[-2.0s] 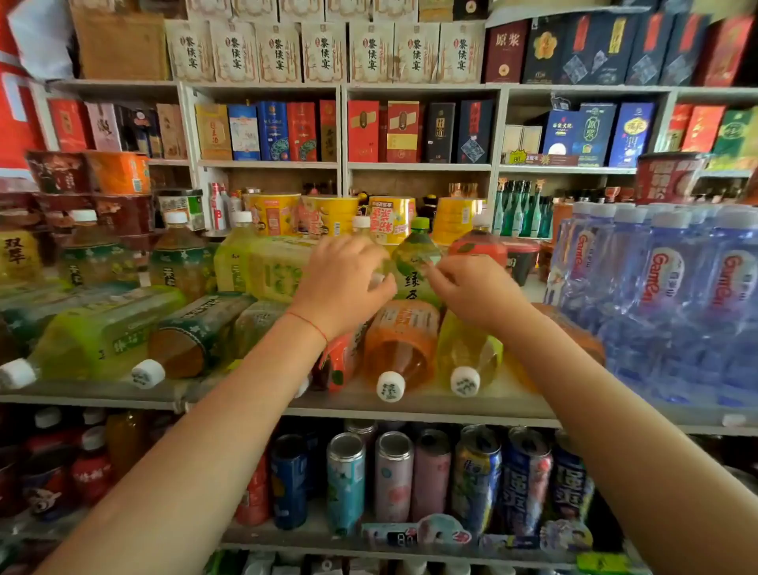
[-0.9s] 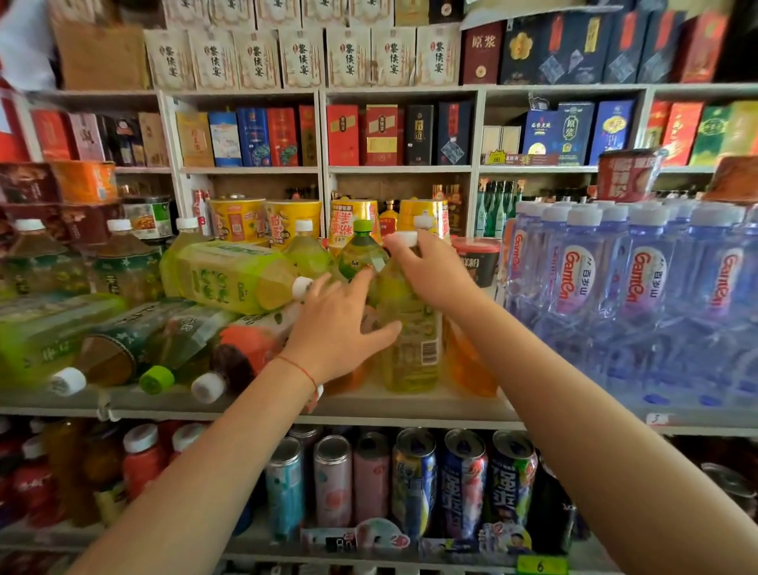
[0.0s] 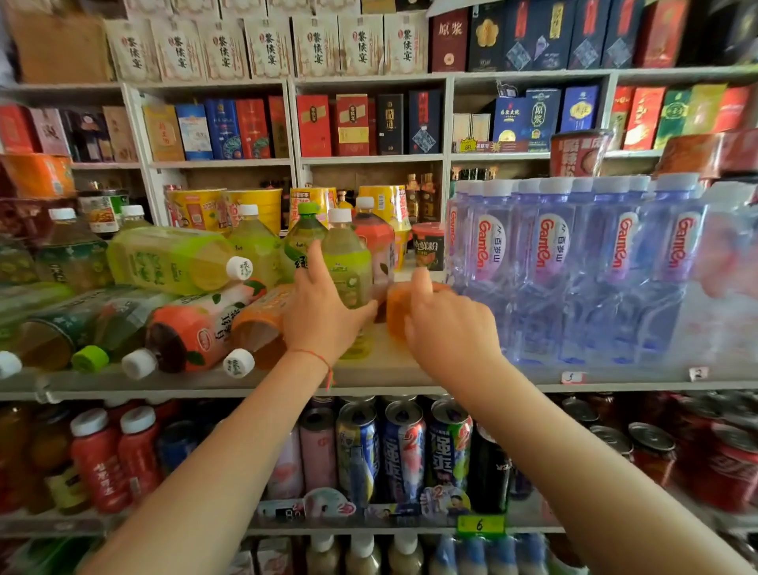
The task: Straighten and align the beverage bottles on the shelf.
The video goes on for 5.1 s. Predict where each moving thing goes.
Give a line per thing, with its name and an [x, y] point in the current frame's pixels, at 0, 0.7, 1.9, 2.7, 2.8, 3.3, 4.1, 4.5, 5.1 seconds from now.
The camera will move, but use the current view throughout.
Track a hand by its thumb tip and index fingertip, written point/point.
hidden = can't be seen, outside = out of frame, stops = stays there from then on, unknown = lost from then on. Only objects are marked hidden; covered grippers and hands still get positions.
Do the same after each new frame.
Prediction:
yellow-green drink bottle with lime label: [345, 282] [356, 281] [363, 282] stops
wide orange tea bottle: [412, 308] [415, 297] [433, 286] stops
orange tea bottle: [261, 326] [261, 326] [274, 291] [313, 270] stops
peach drink bottle with red label: [199, 330] [199, 330] [225, 317] [210, 329] [210, 329] [210, 329] [210, 329] [210, 329] [194, 322]
green tea bottle with green cap: [122, 326] [122, 326] [122, 326] [122, 326] [122, 326] [122, 326] [122, 326] [122, 326] [143, 307]
light green drink bottle: [175, 261] [175, 261] [175, 261] [175, 250] [172, 253] [136, 216] [173, 234] [163, 232] [99, 241]
left hand: [379, 298]/[315, 237] [381, 275]/[329, 234] [198, 307]/[203, 306] [229, 273]/[215, 220] [217, 279]/[211, 222] [172, 250]/[140, 200] [187, 231]/[177, 201] [180, 243]/[187, 230] [164, 299]/[165, 279]
right hand: [421, 306]/[421, 276] [401, 229]/[409, 221] [235, 238]/[262, 248] [229, 272]/[231, 241] [215, 268]/[224, 241] [130, 193]/[153, 172] [194, 215]/[205, 213] [187, 238]/[191, 234] [148, 368]/[166, 293]

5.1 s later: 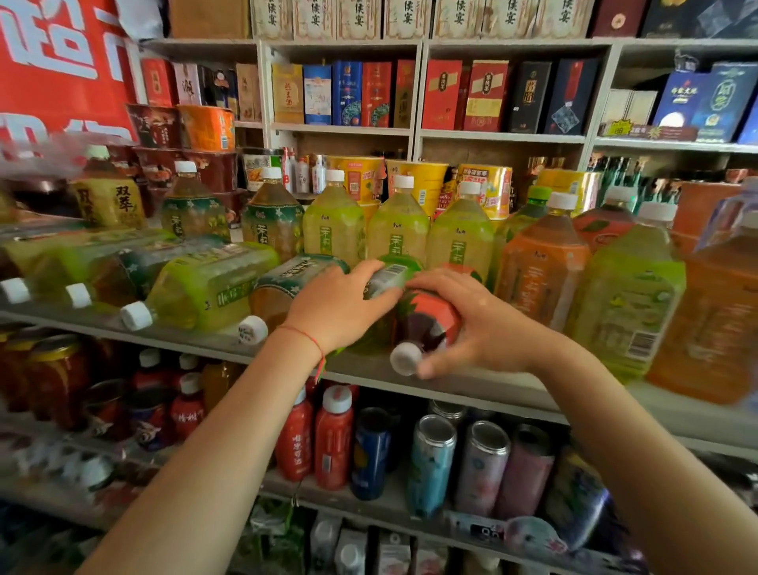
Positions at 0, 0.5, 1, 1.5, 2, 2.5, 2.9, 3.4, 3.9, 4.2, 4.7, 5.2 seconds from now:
peach drink bottle with red label: [431, 318] [449, 284] [444, 283] [470, 274] stops
green tea bottle with green cap: [381, 294] [387, 302] [386, 301] [363, 307] [364, 280] [396, 267] [407, 270] stops
jasmine tea bottle with dark green label: [288, 292] [288, 292] [288, 292] [288, 292] [288, 292] [288, 292] [312, 290] [308, 257] [302, 243] [296, 249] stops
light green drink bottle: [207, 287] [207, 287] [207, 287] [207, 287] [207, 287] [207, 287] [207, 287] [207, 287] [236, 278] [222, 286] [232, 246] [266, 254]
left hand: [399, 287]/[382, 262] [394, 290]/[373, 266] [402, 305]/[373, 261] [372, 322]/[350, 281] [389, 199]/[369, 188] [394, 273]/[376, 238] [308, 305]/[276, 273] [301, 222]/[286, 191] [215, 299]/[210, 242] [182, 310]/[175, 248] [160, 188]/[166, 167] [122, 294]/[113, 240]
right hand: [409, 369]/[407, 281] [424, 272]/[451, 240] [404, 255]/[463, 170] [397, 311]/[371, 254] [339, 270]/[394, 205] [403, 291]/[387, 234] [351, 332]/[340, 291] [281, 280]/[330, 221] [278, 259]/[296, 215] [210, 314]/[211, 243] [161, 243]/[238, 191] [155, 270]/[154, 235]

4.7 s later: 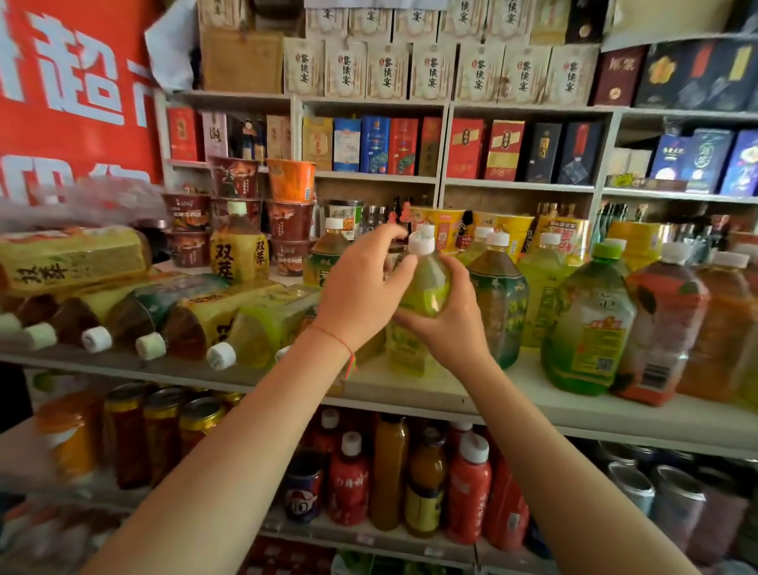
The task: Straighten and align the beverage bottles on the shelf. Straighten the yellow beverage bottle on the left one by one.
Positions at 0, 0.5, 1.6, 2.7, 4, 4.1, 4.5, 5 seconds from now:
jasmine tea bottle with dark green label: [334, 331] [334, 333] [352, 268] [337, 247] [337, 247] [337, 247] [337, 247] hidden
light green drink bottle: [268, 326] [268, 326] [279, 325] [292, 294] stops
yellow-label tea bottle: [207, 320] [207, 320] [207, 320] [204, 325] [253, 272] stops
jasmine tea bottle with dark green label: [152, 311] [152, 311] [152, 311] [152, 311] [157, 310] [149, 314] [154, 280] [175, 287]
left hand: [414, 255]/[408, 234] [326, 354]/[314, 300] [269, 353]/[244, 301] [193, 337]/[166, 324] [146, 261]/[161, 263] [129, 273]/[146, 274] [65, 254]/[79, 247] outside
right hand: [387, 304]/[441, 252] [355, 328]/[353, 294] [310, 329]/[310, 279] [211, 355]/[202, 296] [131, 339]/[154, 273] [114, 349]/[141, 275] [94, 261]/[135, 256] [131, 220]/[152, 197]

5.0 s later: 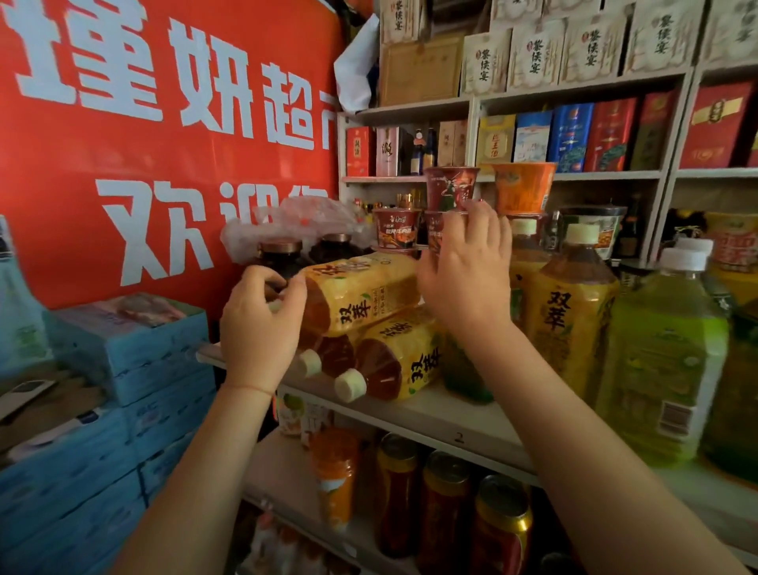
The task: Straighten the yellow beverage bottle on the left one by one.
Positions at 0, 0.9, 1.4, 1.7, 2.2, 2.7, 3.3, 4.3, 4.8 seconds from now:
jasmine tea bottle with dark green label: [470, 332] [478, 308] stops
yellow-label tea bottle: [355, 293] [401, 248] [412, 271] [394, 272] [397, 262] stops
yellow-label tea bottle: [338, 352] [338, 352] [338, 352] [338, 352] [338, 352] [338, 352] [338, 352] [338, 352] [328, 328]
jasmine tea bottle with dark green label: hidden [323, 328] [320, 321] [326, 314] [305, 332] [299, 315] [296, 325] [280, 295] [279, 293]
yellow-label tea bottle: hidden [280, 287] [280, 287] [285, 296] [288, 297] [262, 279] [295, 273] [286, 248] [286, 248]
left hand: [296, 275]/[287, 283] [356, 292]/[358, 305] [352, 298]/[363, 291] [323, 282]/[338, 282] [280, 319]/[285, 278] [260, 218]/[261, 208] [285, 294]/[280, 272] [281, 306]/[271, 282] [278, 289]/[263, 272]
right hand: [430, 249]/[450, 220] [370, 247]/[409, 209] [383, 264]/[415, 252] [379, 241]/[413, 206] [256, 329]/[278, 298] [245, 278]/[276, 236] [258, 325]/[296, 292] [245, 318]/[280, 258] [271, 355]/[282, 323]

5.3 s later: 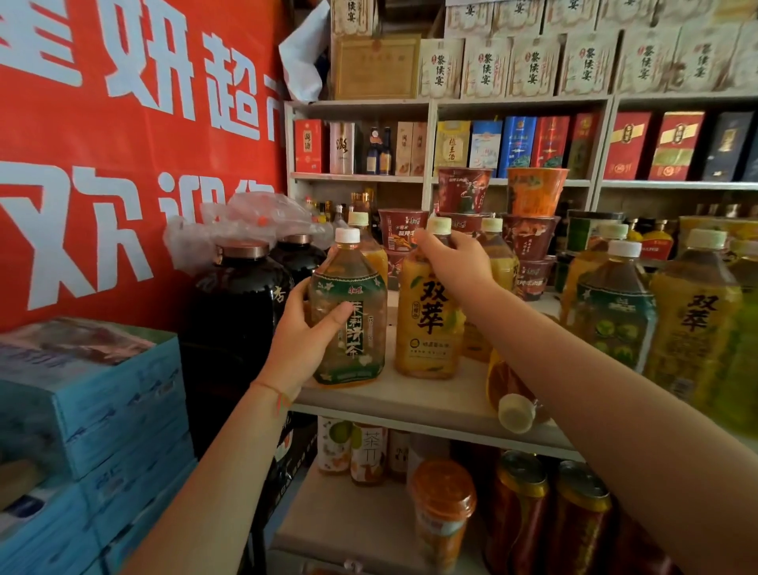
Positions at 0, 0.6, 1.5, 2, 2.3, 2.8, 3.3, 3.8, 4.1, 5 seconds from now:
yellow-label tea bottle: [690, 318] [690, 318] [690, 318] [690, 318] [690, 318] [690, 318] [690, 318] [690, 318] [690, 318] [665, 330]
jasmine tea bottle with dark green label: [610, 314] [610, 314] [610, 314] [610, 314] [610, 314] [610, 314] [610, 314] [610, 314] [599, 338] [621, 329]
yellow-label tea bottle: [516, 382] [516, 382] [538, 355] [606, 334] [607, 327] [430, 312] [346, 307] [357, 303] stops
yellow-label tea bottle: [430, 305] [403, 302] [425, 297] [442, 294] [442, 294] [424, 295] [410, 296] [407, 287] stops
jasmine tea bottle with dark green label: [348, 311] [336, 297] [431, 299] [469, 311] [505, 298] [527, 315] [527, 315] [527, 315] [517, 324] [556, 301]
left hand: [350, 302]/[324, 280] [386, 322]/[308, 259] [483, 292]/[401, 241] [534, 298]/[452, 260] [526, 264]/[504, 275] [481, 329]/[410, 275] [363, 309]/[341, 281] [364, 296]/[321, 254] [537, 331]/[484, 274] [647, 338]/[539, 271]
right hand: [415, 222]/[427, 244] [398, 239]/[421, 234] [503, 387]/[494, 350] [605, 237]/[611, 271] [627, 219]/[624, 253] [428, 207]/[429, 241] [402, 311]/[453, 257] [450, 273]/[448, 236] [573, 253]/[603, 221] [687, 250]/[696, 230]

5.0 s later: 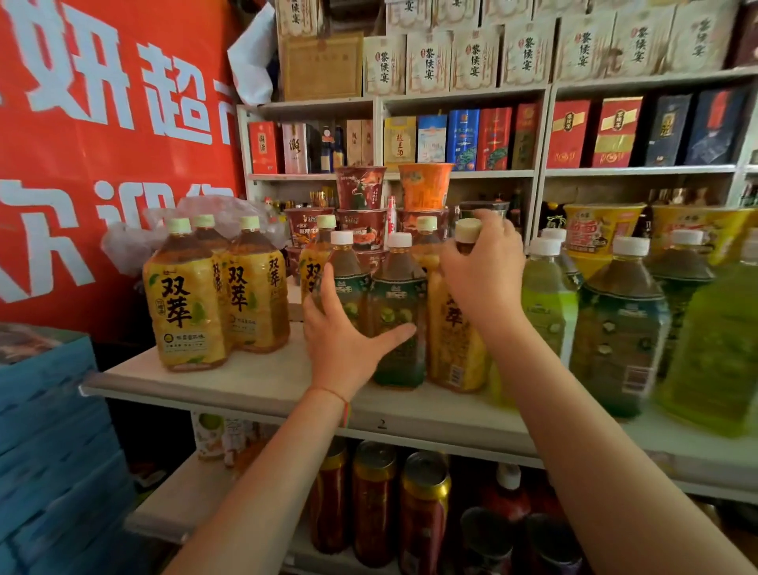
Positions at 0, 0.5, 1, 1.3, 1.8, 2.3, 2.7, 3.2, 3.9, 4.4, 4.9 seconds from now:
yellow-label tea bottle: [458, 314] [445, 324] [290, 299] [269, 306] [255, 303] [236, 302] stops
jasmine tea bottle with dark green label: [397, 314] [394, 310] [394, 310] [394, 310] [394, 310] [394, 310] [396, 313] [391, 315] [376, 316] [374, 317] hidden
yellow-label tea bottle: [186, 299] [186, 299] [186, 299] [198, 289] [188, 295] [176, 297] stops
jasmine tea bottle with dark green label: [345, 290] [355, 301] [308, 296] [308, 296] [308, 296] [308, 296] [338, 300] [333, 302] [327, 288] [326, 286] [385, 291]
yellow-label tea bottle: [426, 249] [426, 249] [426, 249] [426, 249] [426, 249] [426, 249] [426, 249] [426, 249] [430, 293] [445, 284] [445, 288]
left hand: [416, 322]/[330, 263] [380, 292]/[338, 259] [223, 294]/[213, 279] [238, 305]/[154, 251] [213, 313]/[145, 248] [276, 283]/[267, 262] [371, 298]/[313, 254] [359, 289]/[312, 256] [394, 325]/[325, 253] [381, 321]/[302, 259] [428, 322]/[361, 259]
right hand: [449, 239]/[469, 220] [403, 233]/[419, 260] [263, 199]/[275, 231] [230, 218]/[242, 248] [205, 226]/[222, 247] [289, 200]/[301, 190] [387, 250]/[405, 241] [395, 237]/[386, 260] [405, 272]/[448, 250] [412, 238]/[454, 197] [414, 224]/[463, 173]

